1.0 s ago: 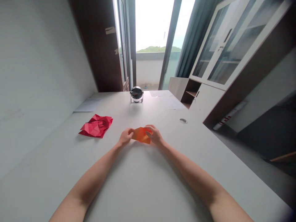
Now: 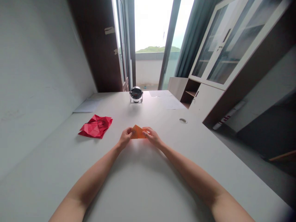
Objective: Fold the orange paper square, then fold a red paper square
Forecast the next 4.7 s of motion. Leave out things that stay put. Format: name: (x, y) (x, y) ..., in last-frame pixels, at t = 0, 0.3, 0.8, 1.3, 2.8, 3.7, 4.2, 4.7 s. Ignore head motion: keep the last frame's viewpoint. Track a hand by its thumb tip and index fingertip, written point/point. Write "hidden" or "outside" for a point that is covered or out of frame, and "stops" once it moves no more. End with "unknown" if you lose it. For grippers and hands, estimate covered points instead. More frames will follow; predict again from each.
left hand: (135, 131)/(136, 132) (137, 132)/(138, 129) (136, 131)/(136, 133) (134, 129)/(135, 130) (143, 138)/(139, 126) (135, 134)/(136, 129) (137, 133)/(135, 133) (135, 134)/(137, 129)
right hand: (144, 133)/(142, 131) (144, 133)/(143, 134) (143, 133)/(142, 132) (144, 133)/(142, 126) (143, 134)/(145, 135) (148, 134)/(148, 133) (142, 136)/(142, 135) (144, 134)/(143, 133)

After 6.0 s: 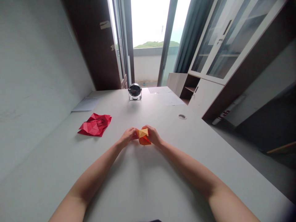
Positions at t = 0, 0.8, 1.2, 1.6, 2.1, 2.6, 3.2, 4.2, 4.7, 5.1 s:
orange origami paper: (144, 136) (146, 135) (146, 135) (142, 137) (137, 137) (138, 134) (142, 132) (140, 131) (138, 128) (138, 129)
left hand: (137, 129)/(138, 131) (140, 131)/(141, 132) (139, 131)/(139, 130) (138, 130)/(138, 130) (135, 129)/(135, 129) (134, 129)/(133, 126) (139, 133)/(138, 127) (134, 128)/(134, 129) (135, 128)/(133, 128) (137, 130)/(136, 131)
right hand: (145, 134)/(143, 133) (144, 136)/(145, 129) (146, 134)/(145, 134) (144, 135)/(144, 136) (143, 133)/(140, 131) (142, 131)/(143, 132) (145, 128)/(147, 129) (146, 127)/(144, 126) (144, 130)/(142, 129) (145, 129)/(141, 129)

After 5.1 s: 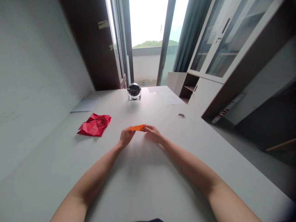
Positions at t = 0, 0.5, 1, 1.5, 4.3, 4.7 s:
orange origami paper: (138, 128) (139, 128) (139, 135) (138, 135) (143, 130) (143, 132)
left hand: (136, 130)/(135, 131) (138, 134)/(138, 127) (139, 132)/(137, 126) (137, 131)/(138, 132) (141, 135)/(140, 128) (143, 136)/(142, 127)

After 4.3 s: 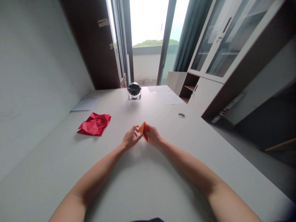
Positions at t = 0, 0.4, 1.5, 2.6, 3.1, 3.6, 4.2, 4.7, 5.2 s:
left hand: (141, 135)/(140, 128) (143, 136)/(142, 127) (136, 130)/(137, 125) (136, 128)/(137, 125) (137, 128)/(138, 126) (136, 129)/(137, 126) stops

